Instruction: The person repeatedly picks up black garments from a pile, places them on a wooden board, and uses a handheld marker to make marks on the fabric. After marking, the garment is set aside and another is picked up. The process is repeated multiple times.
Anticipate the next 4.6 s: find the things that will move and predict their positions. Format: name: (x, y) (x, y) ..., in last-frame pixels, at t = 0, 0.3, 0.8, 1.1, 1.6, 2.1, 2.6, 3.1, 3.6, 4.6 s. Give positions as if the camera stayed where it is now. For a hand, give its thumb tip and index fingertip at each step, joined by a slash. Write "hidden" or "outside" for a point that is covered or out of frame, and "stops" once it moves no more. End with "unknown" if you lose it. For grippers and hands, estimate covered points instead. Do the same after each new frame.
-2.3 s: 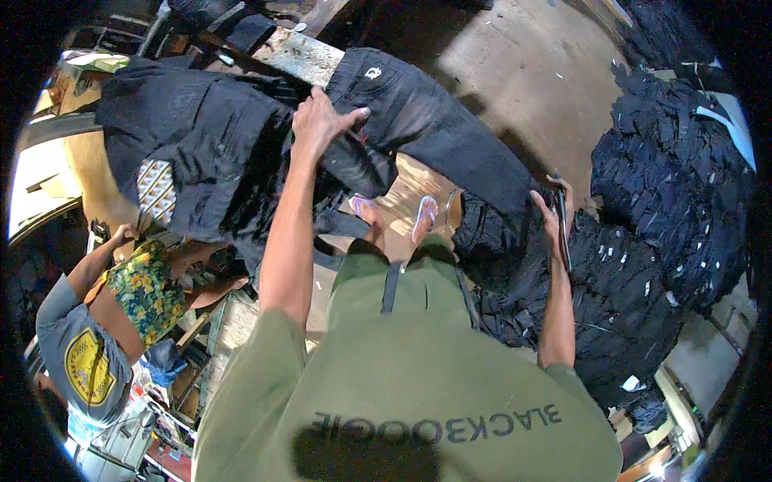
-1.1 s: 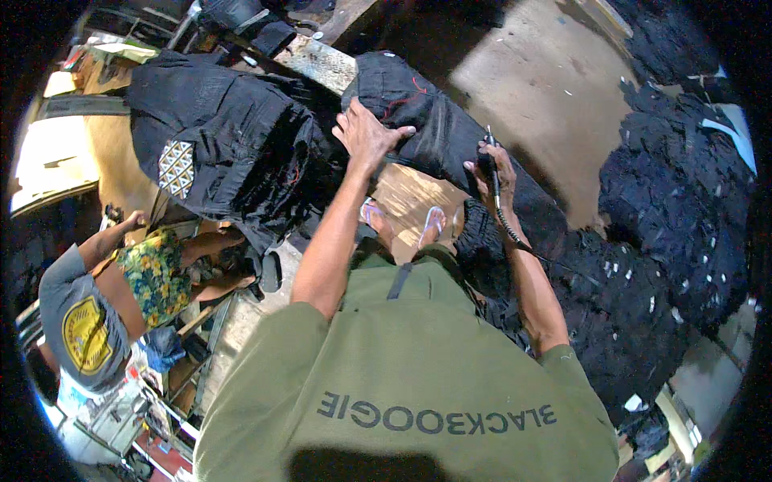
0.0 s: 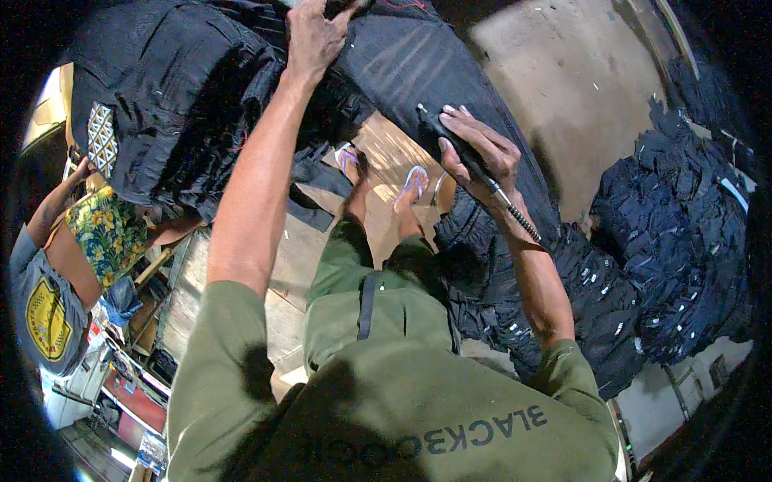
black corded pen-shaped marking tool: (458, 147) (451, 146) (458, 145) (455, 154) (464, 150) (461, 154) (466, 154) (473, 152) (479, 157) (529, 175)
left hand: (364, 11)/(354, 6) (358, 4)/outside (358, 2)/outside (359, 1)/outside (359, 0)/outside outside outside outside outside (374, 1)/outside
right hand: (444, 140)/(447, 117) (437, 139)/(437, 115) (441, 140)/(439, 116) (440, 141)/(437, 119) (442, 143)/(443, 119) (447, 144)/(444, 122) (451, 141)/(453, 117) (457, 142)/(456, 121) (461, 147)/(462, 124) (528, 151)/(525, 130)

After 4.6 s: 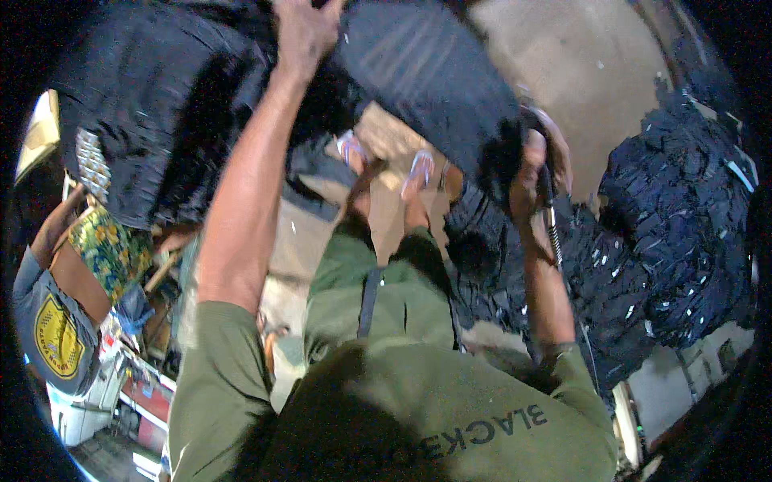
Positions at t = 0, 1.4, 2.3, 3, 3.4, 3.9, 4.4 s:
black corded pen-shaped marking tool: (542, 169) (520, 303) (470, 342) (536, 257) (550, 222) (570, 226) (564, 208)
black denim pants: (444, 90) (350, 188) (311, 174) stops
black denim pants: hidden (509, 209) (509, 209) (509, 209) (509, 209) (517, 211) (515, 228)
left hand: outside (342, 248)/(336, 241) (233, 236)/(214, 226) (421, 253)/(427, 235) (521, 252)/(529, 219) (539, 254)/(550, 228) (511, 237)/(510, 219)
right hand: (540, 144)/(536, 121) (506, 292)/(516, 284) (457, 331)/(464, 325) (532, 232)/(556, 238) (543, 197)/(569, 203) (564, 211)/(582, 210) (550, 195)/(570, 184)

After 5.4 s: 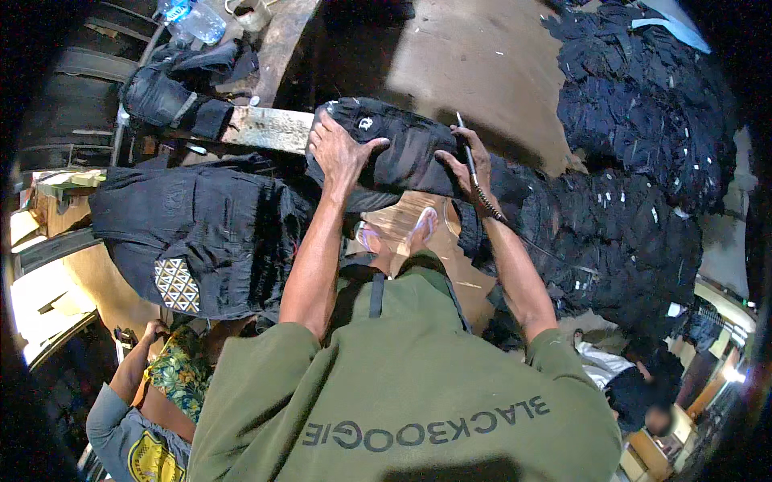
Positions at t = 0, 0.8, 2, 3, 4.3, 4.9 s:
black corded pen-shaped marking tool: (468, 154) (464, 156) (444, 154) (440, 156) (449, 155) (458, 157)
black denim pants: (416, 154) (409, 156) (409, 172) stops
left hand: (379, 138)/(330, 117) (403, 129)/(378, 94) (411, 124)/(370, 103) (411, 120)/(367, 100) stops
right hand: (439, 152)/(456, 129) (441, 141)/(441, 131) (427, 150)/(424, 137) (426, 152)/(422, 139) (432, 151)/(428, 138) (438, 154)/(434, 142)

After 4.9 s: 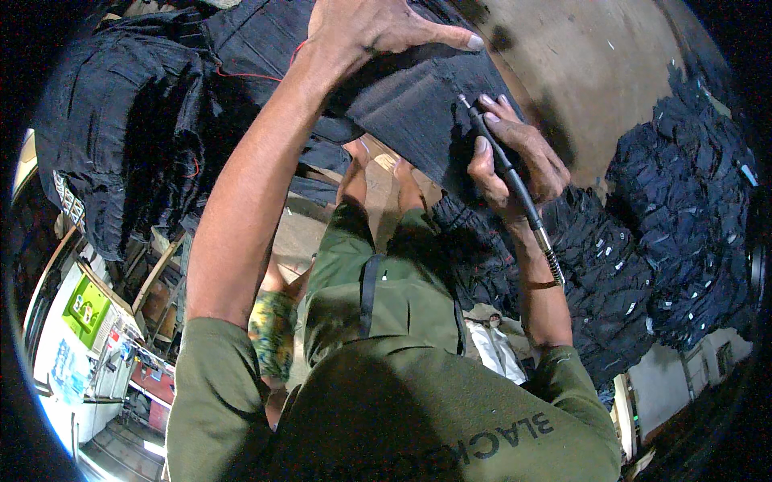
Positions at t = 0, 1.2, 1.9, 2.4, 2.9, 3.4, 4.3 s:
black corded pen-shaped marking tool: (504, 163) (597, 220) (638, 269) (490, 153) (478, 151) (481, 165) (424, 149)
black denim pants: (416, 111) (430, 80) (557, 191) (428, 89) (412, 77) (403, 61) (400, 68)
left hand: (469, 48)/outside outside (492, 148)/(495, 130) (333, 17)/outside (348, 39)/(332, 14) outside outside
right hand: (476, 132)/(484, 111) (580, 185)/(593, 177) (655, 248)/(660, 250) (470, 156)/(492, 135) (417, 127)/(464, 100) (453, 130)/(467, 112) (406, 131)/(399, 107)

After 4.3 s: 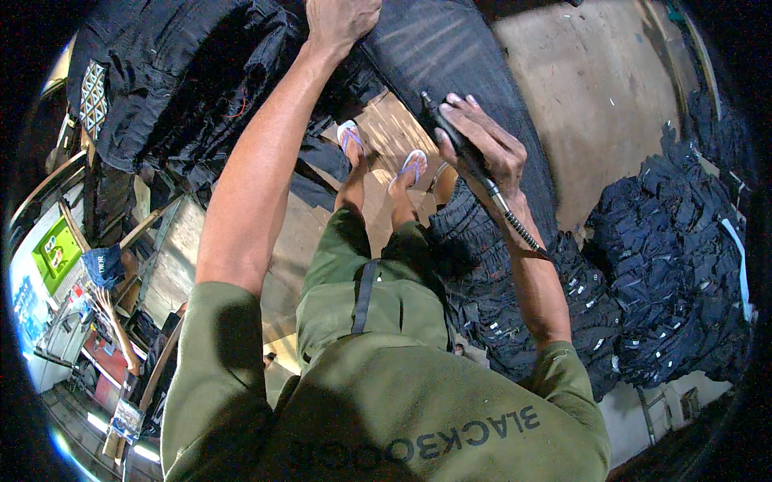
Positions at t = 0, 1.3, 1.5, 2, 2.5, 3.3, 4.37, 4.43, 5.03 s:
black corded pen-shaped marking tool: (458, 142) (468, 144) (467, 145) (478, 145) (481, 150) (469, 155) (568, 303) (572, 311) (518, 315)
black denim pants: (452, 75) (450, 76) (452, 74) (453, 74) (452, 77) (454, 80) (511, 168) (523, 200) (428, 237)
left hand: outside outside outside outside outside outside (457, 33)/(439, 21) (491, 100)/(478, 78) (391, 193)/(379, 175)
right hand: (445, 126)/(447, 103) (453, 128)/(458, 106) (452, 131)/(457, 110) (459, 131)/(465, 112) (464, 135)/(470, 115) (451, 138)/(457, 116) (570, 258)/(580, 266) (580, 286)/(588, 295) (510, 291)/(523, 288)

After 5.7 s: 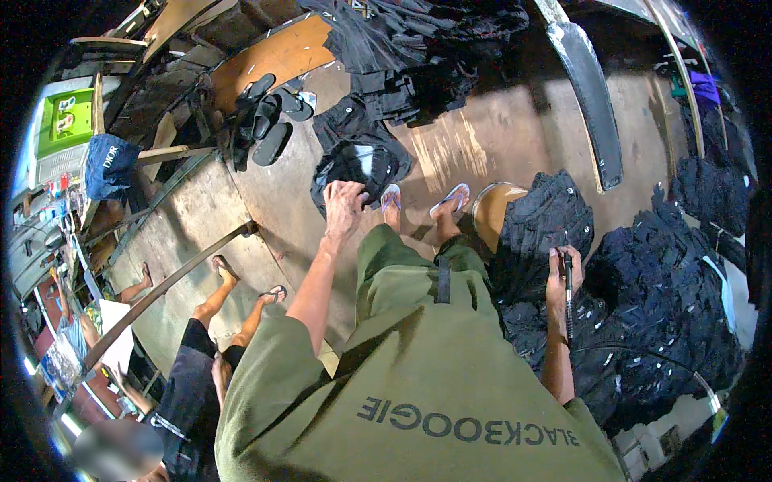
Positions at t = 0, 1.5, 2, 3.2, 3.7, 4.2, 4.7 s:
black corded pen-shaped marking tool: (567, 275) (580, 264) (606, 250) (604, 232) (627, 127) (618, 161) (617, 144)
black denim pants: (359, 171) (481, 135) (481, 135) (481, 135) hidden hidden hidden
black denim pants: (543, 229) (543, 229) (552, 224) (561, 225) (562, 160) (567, 120) (564, 121)
left hand: (363, 197)/(362, 188) (567, 242)/(570, 232) (565, 270)/(563, 251) (577, 234)/(578, 221) (589, 102)/(586, 97) (596, 80)/(588, 52) (596, 84)/(562, 62)
right hand: (555, 250)/(562, 248) (573, 247)/(588, 259) (598, 232)/(610, 238) (599, 210)/(612, 211) (615, 101)/(624, 105) (604, 139)/(620, 143) (604, 117)/(619, 127)

